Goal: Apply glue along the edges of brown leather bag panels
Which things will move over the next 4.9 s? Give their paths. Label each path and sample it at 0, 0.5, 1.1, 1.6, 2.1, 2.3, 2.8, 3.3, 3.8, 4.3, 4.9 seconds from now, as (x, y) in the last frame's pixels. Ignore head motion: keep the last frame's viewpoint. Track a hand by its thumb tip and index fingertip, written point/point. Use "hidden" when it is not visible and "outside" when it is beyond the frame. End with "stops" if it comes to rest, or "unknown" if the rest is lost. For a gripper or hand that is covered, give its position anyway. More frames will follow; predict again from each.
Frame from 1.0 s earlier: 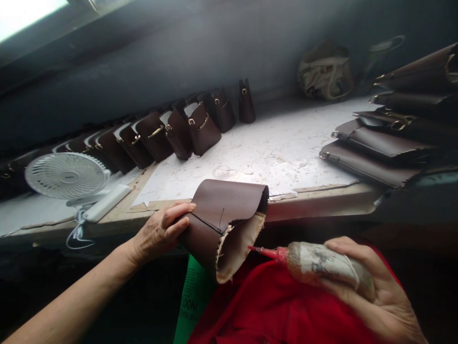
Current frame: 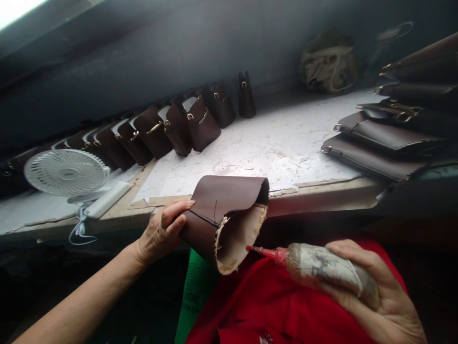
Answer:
glue bottle with red nozzle: (326, 269) (327, 270) (326, 282) (326, 273) (329, 286) (335, 279) (330, 287) (335, 270) (330, 267) (328, 274) (328, 276)
left hand: (185, 221)/(187, 214) (186, 231)/(194, 215) (187, 233)/(194, 212) (189, 235)/(196, 214) (188, 235)/(195, 214) (188, 235)/(195, 214) (189, 235)/(196, 214) (191, 232)/(198, 213) stops
right hand: (323, 273)/(329, 252) (323, 276)/(332, 256) (322, 283)/(330, 263) (325, 285)/(334, 265) (327, 295)/(334, 268) (333, 292)/(344, 267) (332, 296)/(338, 270) (332, 285)/(347, 261) (330, 277)/(339, 256) (327, 276)/(333, 258) (325, 278)/(332, 259)

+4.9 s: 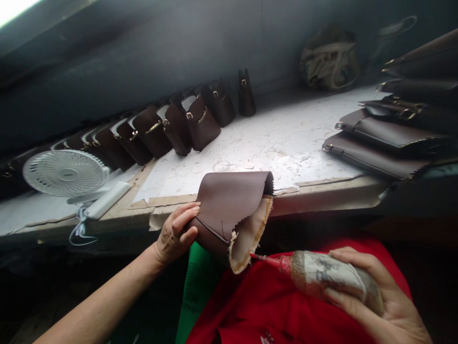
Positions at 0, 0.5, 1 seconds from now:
glue bottle with red nozzle: (329, 275) (334, 273) (335, 247)
left hand: (191, 229)/(197, 211) (190, 231)/(196, 211) (193, 222)/(201, 221)
right hand: (326, 277)/(333, 258) (332, 283)/(340, 261) (331, 254)/(348, 236)

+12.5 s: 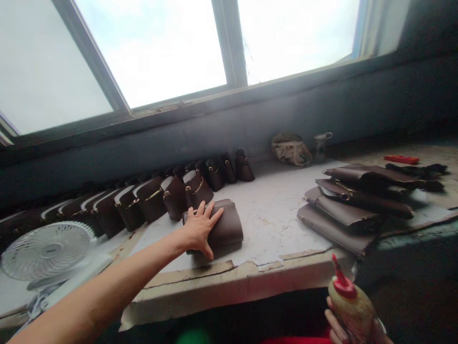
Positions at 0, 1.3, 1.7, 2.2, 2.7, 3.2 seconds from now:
brown leather bag panel: (217, 229) (214, 265) (223, 247) (232, 253) (236, 267) (220, 250)
glue bottle with red nozzle: hidden (356, 319) (352, 302) (350, 290) (337, 283) (345, 290)
left hand: (210, 257)/(222, 209) (190, 262)/(202, 243) (194, 242)/(214, 224) (213, 246)/(232, 212) (222, 240)/(238, 217) (201, 225)/(213, 207)

